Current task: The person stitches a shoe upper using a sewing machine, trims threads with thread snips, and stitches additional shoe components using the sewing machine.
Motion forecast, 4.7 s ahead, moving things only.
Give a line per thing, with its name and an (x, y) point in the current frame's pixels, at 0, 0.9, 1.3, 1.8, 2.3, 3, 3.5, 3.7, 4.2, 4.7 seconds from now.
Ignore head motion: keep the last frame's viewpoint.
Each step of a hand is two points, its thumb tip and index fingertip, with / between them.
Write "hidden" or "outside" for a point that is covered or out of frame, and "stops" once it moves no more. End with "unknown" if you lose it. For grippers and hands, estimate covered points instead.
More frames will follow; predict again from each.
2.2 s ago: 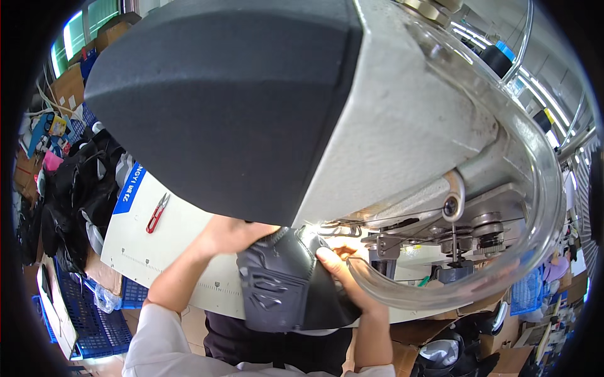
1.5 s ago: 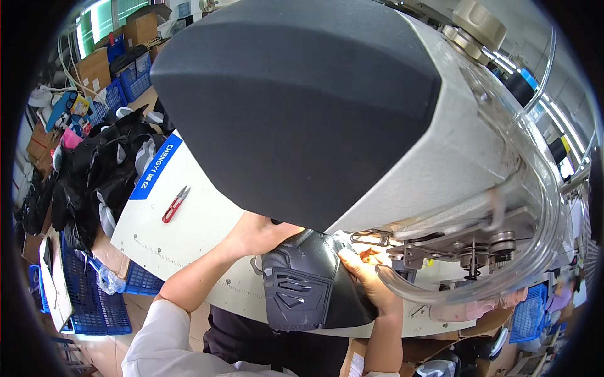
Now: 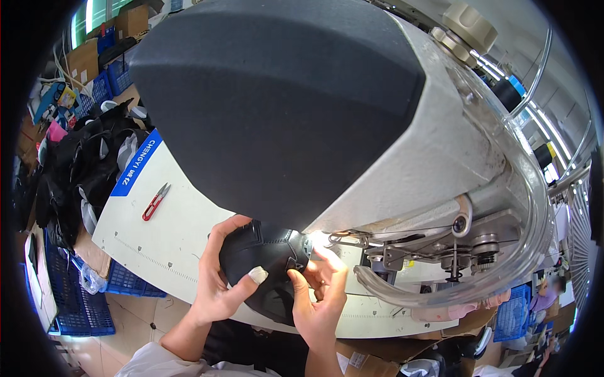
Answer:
black leather shoe upper: (264, 264) (264, 265) (269, 267) (288, 277) (276, 271) (260, 269) (260, 262) (254, 261) (240, 248) (251, 265)
left hand: (256, 276)/(246, 220) (256, 260)/(254, 216) (262, 276)/(258, 228) (296, 300)/(277, 265) (278, 282)/(268, 238) (251, 226)/(262, 195) (263, 222)/(264, 190) (261, 220)/(269, 198) (247, 198)/(258, 193) (263, 218)/(273, 203)
right hand: (294, 274)/(314, 256) (297, 267)/(314, 248) (303, 269)/(317, 248) (325, 270)/(326, 253) (320, 267)/(328, 253) (292, 253)/(312, 241) (290, 258)/(313, 246) (286, 254)/(310, 240) (282, 248)/(308, 236) (292, 258)/(312, 242)

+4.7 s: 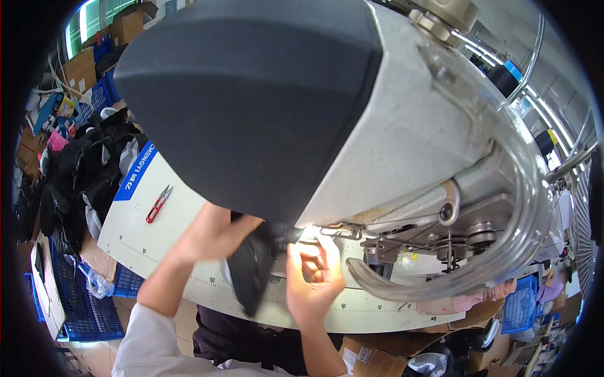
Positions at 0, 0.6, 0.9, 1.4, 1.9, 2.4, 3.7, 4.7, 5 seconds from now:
black leather shoe upper: (252, 262) (271, 269) (271, 265) (270, 284) (267, 276) (281, 277) (274, 265) (295, 275) (291, 275)
left hand: (261, 214)/(270, 199) (259, 236)/(250, 201) (247, 240)/(246, 224) (287, 247)/(261, 241) (300, 239)/(274, 224) (287, 226)/(275, 212) (277, 202)/(280, 207) (288, 239)/(282, 211) (285, 234)/(280, 204)
right hand: (293, 253)/(312, 237) (308, 262)/(331, 256) (299, 264)/(297, 260) (289, 271)/(296, 261) (285, 266)/(289, 258) (297, 269)/(298, 260) (304, 267)/(304, 256) (293, 284)/(293, 286) (298, 282)/(296, 286)

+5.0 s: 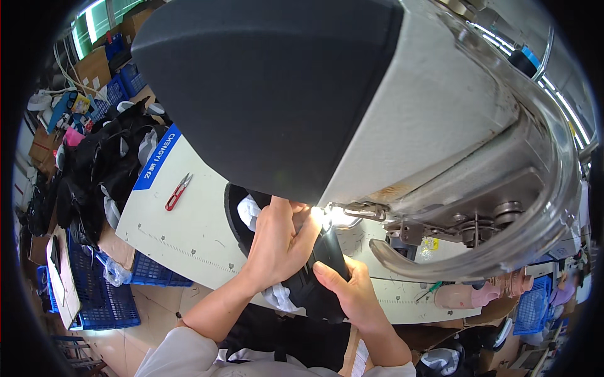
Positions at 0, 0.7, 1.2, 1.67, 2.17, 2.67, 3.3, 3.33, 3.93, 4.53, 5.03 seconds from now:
black leather shoe upper: (311, 260) (299, 255) (294, 254) (298, 251) (245, 231) (202, 244) (265, 277) (266, 275) (278, 244) (277, 211) (268, 244)
left hand: (307, 219)/(302, 188) (292, 218)/(300, 203) (300, 207)/(307, 198) (294, 218)/(293, 218) (226, 223)/(245, 213) (87, 201)/(107, 148) (265, 206)/(242, 230) (268, 202)/(247, 227) (268, 186)/(276, 181) (279, 280)/(283, 273) (314, 222)/(296, 206)
right hand: (318, 268)/(316, 273) (312, 257)/(311, 267) (315, 247)/(313, 262) (309, 250)/(302, 255) (296, 259)/(304, 232) (209, 287)/(231, 279) (284, 282)/(304, 281) (287, 280)/(304, 278) (319, 235)/(324, 234) (311, 237)/(314, 243) (300, 236)/(308, 246)

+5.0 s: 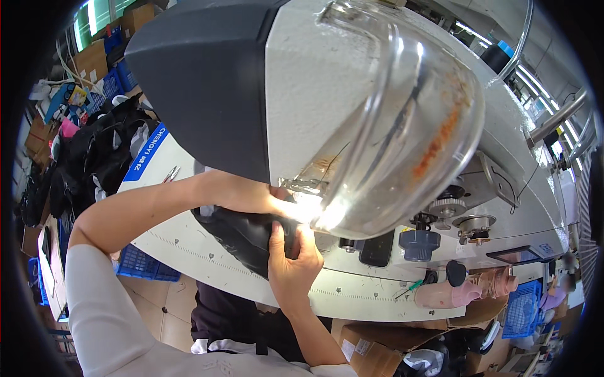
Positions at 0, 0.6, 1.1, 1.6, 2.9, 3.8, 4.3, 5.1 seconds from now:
black leather shoe upper: (245, 234) (250, 238) (255, 241) (253, 238) (251, 222) (265, 246) (268, 243) (265, 235)
left hand: (290, 214)/(274, 199) (289, 205)/(269, 219) (287, 200)/(275, 214) (288, 202)/(274, 215) (285, 128)/(290, 120) (292, 216)/(269, 204) (289, 203)/(280, 201) (288, 196)/(286, 190)
right hand: (276, 227)/(284, 237) (286, 227)/(288, 228) (291, 230)/(294, 225) (288, 229)/(291, 225) (288, 231)/(292, 234) (282, 247)/(300, 258) (292, 246)/(304, 251) (301, 238)/(315, 222)

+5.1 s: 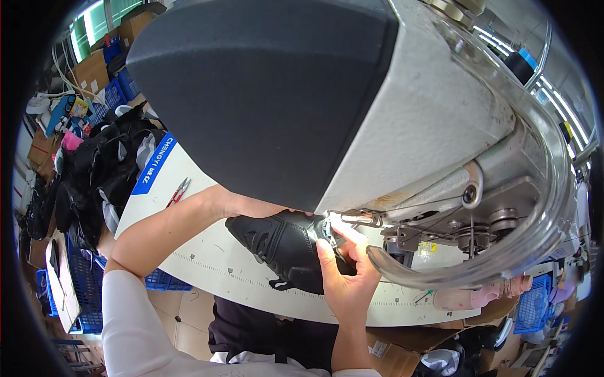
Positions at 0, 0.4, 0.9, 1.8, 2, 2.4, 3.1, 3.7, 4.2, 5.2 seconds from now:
black leather shoe upper: (288, 249) (289, 247) (314, 259) (305, 252) (300, 251) (300, 252) (293, 238) (294, 246) (306, 253) (312, 252)
left hand: (311, 208)/(308, 201) (310, 206)/(310, 195) (292, 247)/(302, 219) (281, 226)/(290, 202) (278, 222)/(283, 202) (307, 286)/(307, 238) (290, 255)/(316, 241) (296, 244)/(310, 223) (293, 265)/(316, 238) (301, 259)/(323, 235)
right hand: (324, 250)/(338, 233) (324, 242)/(337, 223) (349, 243)/(355, 230) (336, 228)/(341, 233) (333, 227)/(342, 224) (336, 231)/(338, 228) (361, 193)/(356, 195) (358, 217)/(364, 216) (369, 214)/(378, 214) (358, 210)/(373, 209)

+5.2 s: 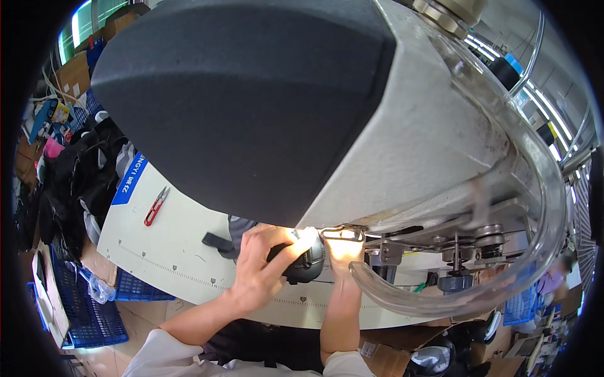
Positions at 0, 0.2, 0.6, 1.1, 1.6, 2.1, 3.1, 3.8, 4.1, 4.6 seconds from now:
black leather shoe upper: (294, 260) (291, 256) (279, 240) (278, 235) (284, 246) (282, 238) (282, 234) (286, 255) (277, 241) (275, 237)
left hand: (284, 267)/(305, 243) (279, 257)/(298, 237) (280, 235)/(291, 225) (286, 225)/(289, 214) (294, 238)/(290, 225) (280, 229)/(283, 215) (274, 222)/(276, 208) (288, 247)/(289, 236) (281, 234)/(274, 224) (283, 230)/(271, 223)
right hand: (339, 216)/(354, 213) (334, 215)/(350, 213) (322, 229)/(339, 225) (321, 224)/(330, 226) (315, 231)/(320, 240) (319, 231)/(325, 238) (321, 229)/(333, 223) (327, 232)/(335, 228) (319, 229)/(325, 224) (311, 230)/(315, 226)

